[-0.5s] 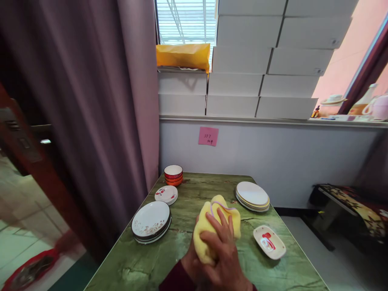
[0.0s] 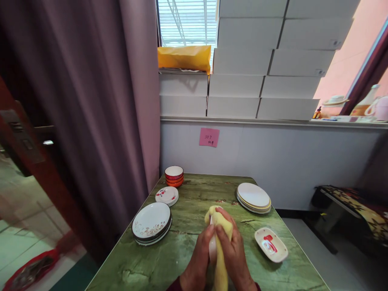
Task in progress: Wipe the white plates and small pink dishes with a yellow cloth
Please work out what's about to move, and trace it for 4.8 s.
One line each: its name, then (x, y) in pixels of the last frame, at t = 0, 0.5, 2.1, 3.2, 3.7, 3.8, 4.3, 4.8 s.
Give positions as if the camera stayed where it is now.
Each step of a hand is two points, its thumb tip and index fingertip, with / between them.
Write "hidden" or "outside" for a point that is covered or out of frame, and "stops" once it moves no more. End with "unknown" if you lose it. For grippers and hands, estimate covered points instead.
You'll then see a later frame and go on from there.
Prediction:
small pink cat dish: (213, 246) hidden hidden (221, 229) (219, 236) (216, 242) (212, 245) (215, 236)
yellow cloth: (221, 238) (223, 238) (223, 246) (229, 238) (231, 240) (227, 239) (224, 243) (231, 239)
left hand: (214, 231)/(220, 221) (224, 260)/(217, 217) unknown
right hand: (218, 227)/(217, 211) (233, 233)/(226, 214) (218, 243)/(220, 234) (225, 236)/(223, 230) (227, 242)/(227, 236) (226, 247)/(225, 229) (228, 244)/(227, 228) (230, 240)/(226, 243)

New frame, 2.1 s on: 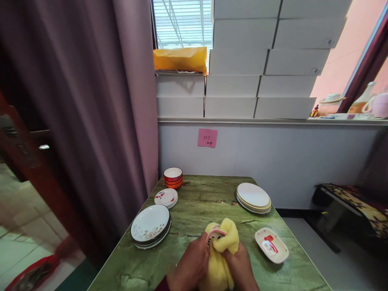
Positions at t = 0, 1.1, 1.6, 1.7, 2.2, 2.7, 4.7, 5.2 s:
small pink cat dish: hidden (219, 231) (218, 238) (215, 244) (211, 247) (214, 238) (215, 233) (198, 236)
yellow cloth: (222, 248) (228, 240) (230, 241) (226, 241) (223, 245) (230, 241) (232, 237) (231, 249)
right hand: (217, 245)/(220, 236) (224, 238)/(223, 232) (226, 244)/(226, 237) (225, 249)/(224, 231) (227, 246)/(226, 230) (229, 242)/(226, 245) (224, 235)/(224, 236) (230, 238)/(232, 233)

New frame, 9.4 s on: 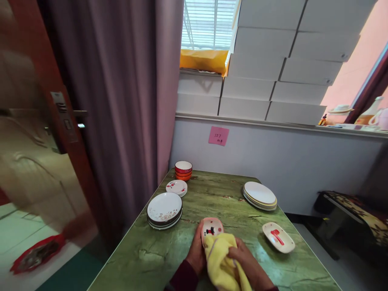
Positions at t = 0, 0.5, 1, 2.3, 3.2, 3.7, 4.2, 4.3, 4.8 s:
small pink cat dish: (212, 231) (212, 224) (214, 223) (196, 205) (198, 192) (199, 191) (188, 195) (174, 194) (183, 195)
yellow cloth: (222, 259) (230, 240) (224, 261) (237, 244) (223, 221) (227, 226) (223, 228) (217, 229) (219, 238)
left hand: (204, 221)/(218, 228) (204, 209)/(217, 211) (204, 212)/(216, 217) (193, 202)/(194, 191) (192, 186)/(196, 170) (192, 183)/(199, 169) (180, 187)/(186, 172) (172, 187)/(179, 173) (177, 189)/(185, 177)
right hand: (226, 250)/(219, 245) (235, 236)/(238, 217) (225, 251)/(222, 233) (247, 233)/(234, 233) (237, 228)/(233, 231) (258, 226)/(221, 218) (242, 225)/(226, 225) (251, 223)/(236, 219) (234, 227)/(223, 224)

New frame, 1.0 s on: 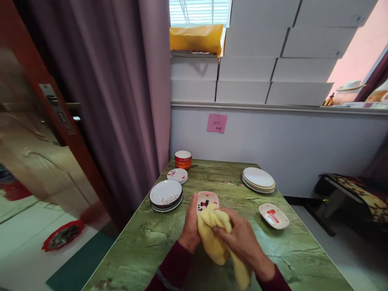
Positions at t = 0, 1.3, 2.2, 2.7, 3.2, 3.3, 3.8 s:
small pink cat dish: (208, 204) (189, 188) (188, 174) (188, 173) (178, 177) (165, 177) (174, 178)
yellow cloth: (217, 234) (228, 220) (213, 200) (215, 204) (213, 206) (206, 206) (210, 215)
left hand: (199, 194)/(210, 199) (186, 185)/(187, 175) (180, 169)/(186, 155) (180, 165)/(187, 152) (169, 169)/(175, 156) (161, 170)/(169, 158) (167, 173)/(175, 161)
right hand: (217, 226)/(216, 212) (238, 211)/(228, 211) (228, 207)/(225, 209) (247, 203)/(214, 198) (233, 204)/(220, 205) (242, 202)/(230, 199) (225, 206)/(216, 203)

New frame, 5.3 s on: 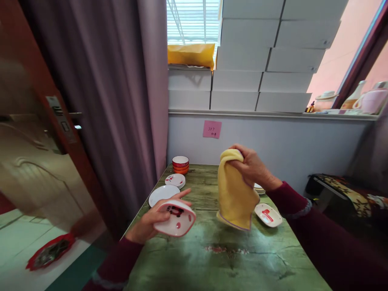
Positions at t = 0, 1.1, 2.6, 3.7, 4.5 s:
small pink cat dish: (175, 218) (223, 229) hidden (212, 175) (212, 180)
yellow cloth: (235, 192) (250, 199) (215, 197) (219, 188) (221, 182)
left hand: (172, 215)/(189, 205) (219, 229)/(234, 220) (211, 189)/(215, 190) (210, 177)/(213, 175) (211, 180)/(216, 181)
right hand: (229, 160)/(228, 157) (237, 153)/(235, 145) (217, 196)/(219, 185) (220, 181)/(220, 181) (223, 183)/(225, 174)

